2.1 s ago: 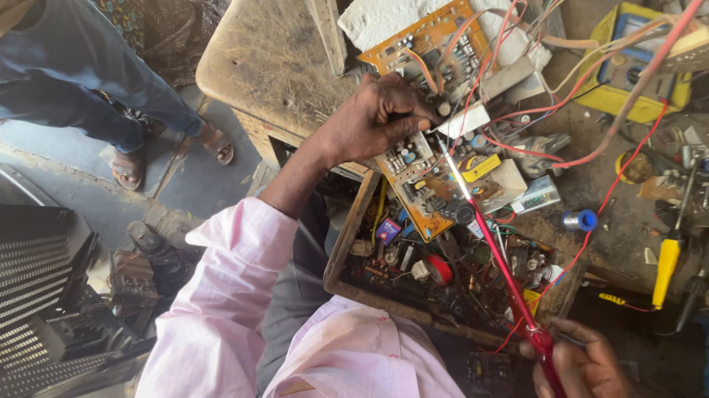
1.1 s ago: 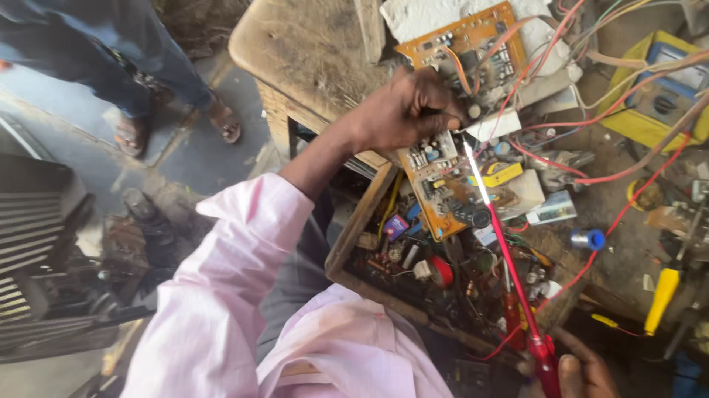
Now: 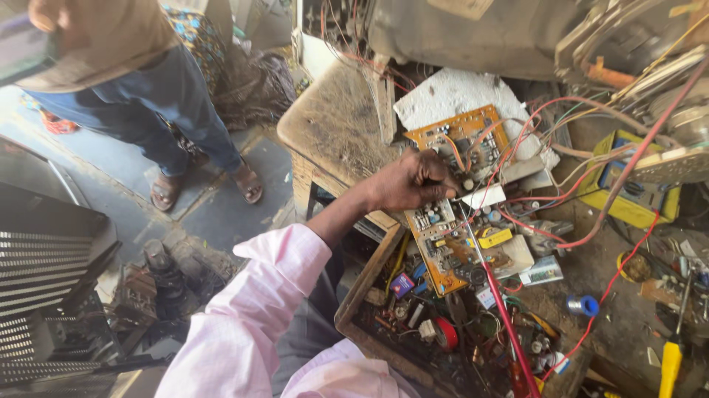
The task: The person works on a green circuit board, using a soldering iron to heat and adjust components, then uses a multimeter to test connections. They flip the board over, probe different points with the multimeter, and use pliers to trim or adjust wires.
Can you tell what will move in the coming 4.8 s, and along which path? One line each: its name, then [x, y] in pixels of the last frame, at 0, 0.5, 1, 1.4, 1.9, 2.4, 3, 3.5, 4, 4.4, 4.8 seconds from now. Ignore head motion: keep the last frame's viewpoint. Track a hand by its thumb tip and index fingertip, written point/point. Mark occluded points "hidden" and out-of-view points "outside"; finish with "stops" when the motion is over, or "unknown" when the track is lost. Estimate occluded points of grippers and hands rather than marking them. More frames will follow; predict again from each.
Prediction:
long red screwdriver: hidden [502, 322] [514, 358] [512, 350] [511, 347] [506, 347] [512, 349] [510, 346] [515, 328] [522, 349] [519, 350]
left hand: [452, 196]/[456, 191] [451, 201]/[455, 197] [455, 203]/[460, 199] [454, 203]/[460, 198] [454, 200]/[457, 196] [455, 198]/[462, 195] [455, 197]/[460, 195] [452, 196]/[455, 190] [456, 192]/[450, 191] [466, 200]/[463, 199] [464, 199]/[463, 202]

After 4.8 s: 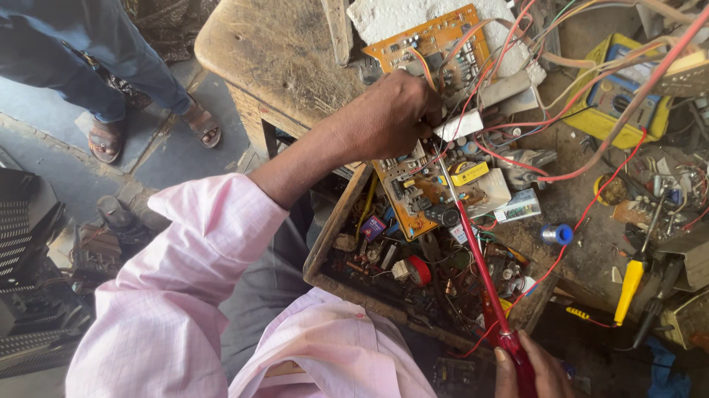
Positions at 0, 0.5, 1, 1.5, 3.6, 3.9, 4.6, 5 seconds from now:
long red screwdriver: [484, 274] [480, 278] [477, 277] [477, 279] [456, 255] [468, 271] [507, 312] [480, 288]
green and orange circuit board: [440, 125] [440, 126] [436, 123] [435, 123] [401, 70] [429, 118] [448, 150] [442, 139]
left hand: [429, 126]/[428, 129] [420, 123]/[426, 128] [413, 123]/[421, 128] [411, 123]/[420, 126] [385, 68]/[390, 20] [417, 103]/[433, 80] [429, 144]/[440, 107] [423, 132]/[432, 106]
right hand: [502, 353]/[523, 335] [503, 356]/[518, 330] [507, 372]/[503, 332] [500, 364]/[503, 331] [467, 341]/[495, 330] [485, 354]/[515, 336] [508, 365]/[531, 356] [497, 362]/[506, 337]

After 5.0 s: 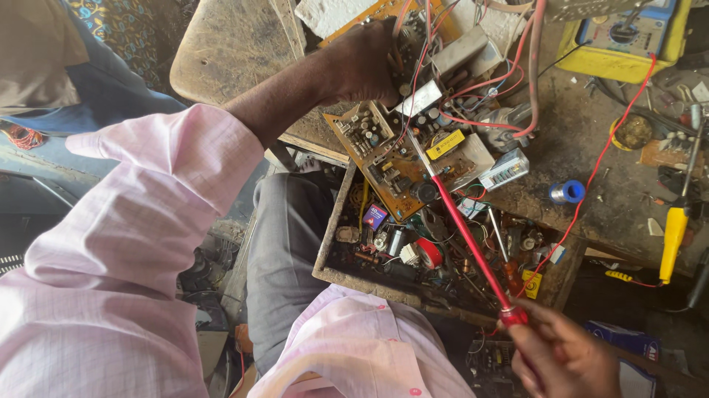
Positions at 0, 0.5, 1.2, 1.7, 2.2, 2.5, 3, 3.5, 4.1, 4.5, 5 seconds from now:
long red screwdriver: [477, 254] [482, 251] [477, 245] [482, 242] [479, 247] [559, 349] [448, 265] stops
green and orange circuit board: [407, 104] [404, 105] [404, 105] [403, 104] [403, 107] [403, 116] [404, 121] [404, 121] [397, 106] [405, 123] [409, 211]
left hand: [388, 101]/[394, 72] [390, 103]/[395, 70] [396, 105]/[410, 64] [394, 104]/[400, 59] [391, 105]/[399, 80] [384, 109]/[391, 80] [331, 216]/[204, 210] [419, 259]/[386, 215] [393, 239]/[384, 213] [365, 252]/[360, 225] [309, 240]/[299, 220]
right hand: [512, 331]/[522, 304] [510, 330]/[525, 304] [513, 327]/[507, 295] [507, 320]/[525, 299] [505, 341]/[508, 299] outside [475, 325]/[483, 305] [525, 47]/[516, 42] [442, 19]/[441, 14] [461, 46]/[483, 19] [530, 121]/[531, 65]

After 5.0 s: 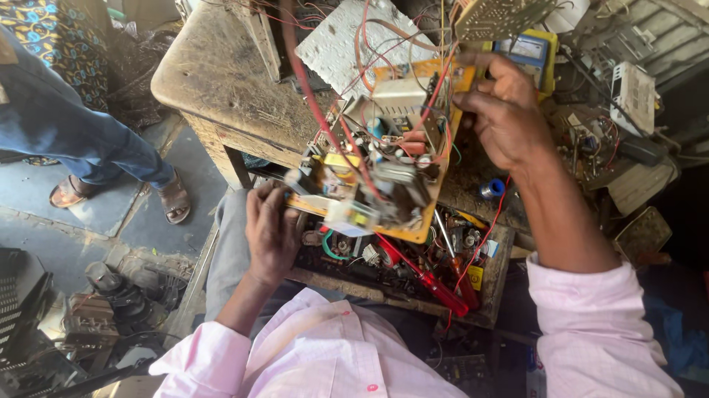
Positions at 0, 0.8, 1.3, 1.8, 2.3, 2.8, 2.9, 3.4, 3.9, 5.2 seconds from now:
green and orange circuit board: [382, 160] [380, 135] [386, 106] [400, 104] [406, 98] [411, 102] [411, 100] [413, 100] [411, 98] [401, 108]
left hand: [294, 206]/[286, 188] [288, 189]/[309, 193] [300, 167]/[313, 164] [313, 168]/[318, 157] [319, 164]/[329, 157] [317, 167]/[326, 157] [318, 167]/[327, 157] [314, 168]/[319, 150] [314, 175]/[309, 148] [260, 168]/[225, 136]
right hand: [461, 98]/[458, 60] [461, 94]/[457, 93] [454, 52]/[458, 47] [484, 108]/[485, 99] [493, 90]/[493, 81] [493, 105]/[493, 105] [497, 104]/[499, 105] [488, 108]/[486, 104] [480, 120]/[485, 113] [580, 262]/[589, 259]

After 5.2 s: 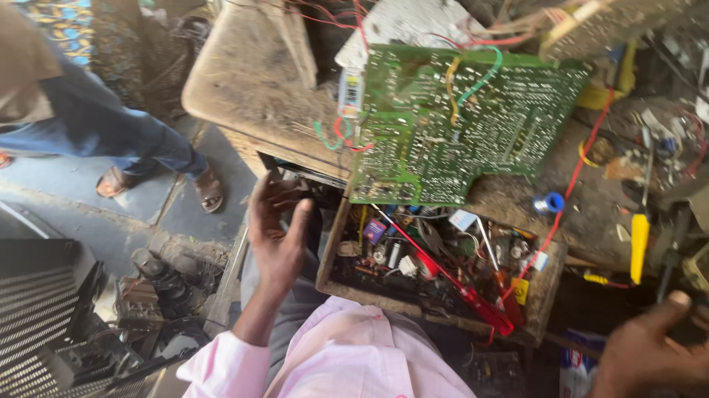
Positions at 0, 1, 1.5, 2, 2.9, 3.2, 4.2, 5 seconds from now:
green and orange circuit board: [456, 122] [456, 122] [456, 122] [456, 122] [435, 107] [426, 98] [436, 108] [442, 113]
left hand: [307, 205]/[270, 172] [355, 198]/[347, 179] [316, 224]/[280, 207] [308, 214]/[268, 199] [304, 209]/[260, 193] stops
right hand: [670, 318]/[681, 315] [654, 302]/[679, 294] [547, 267]/[563, 256] [456, 168]/[460, 155] [425, 135]/[433, 128] [423, 137]/[443, 125] [427, 140]/[492, 104] [433, 139]/[497, 111]

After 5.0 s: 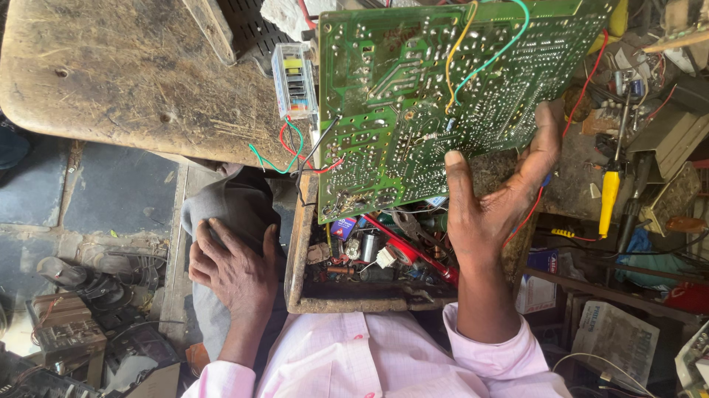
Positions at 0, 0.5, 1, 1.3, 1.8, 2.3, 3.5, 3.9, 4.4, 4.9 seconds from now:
long red screwdriver: [422, 255] [422, 255] [422, 255] [422, 255] [422, 255] [422, 255] [397, 243] [388, 264] [372, 243] [366, 235]
green and orange circuit board: [445, 104] [443, 104] [396, 184] [396, 184] [420, 194] [460, 148] [441, 249] stops
left hand: [273, 230]/[209, 220] [273, 230]/[209, 221] [274, 250]/[211, 244] [271, 284]/[238, 271] [373, 302]/[349, 284] [393, 282]/[384, 274] [325, 298]/[297, 291] [410, 326]/[418, 309] [412, 296]/[438, 272] [465, 364]/[451, 314]
right hand: [451, 153]/[539, 116] [445, 146]/[541, 113] [545, 253]/[580, 246] [514, 308]/[533, 295] [569, 250]/[600, 225] [563, 179]/[577, 158] [474, 301]/[481, 289] [463, 334]/[468, 314] [454, 328]/[462, 307] [499, 317]/[489, 304]

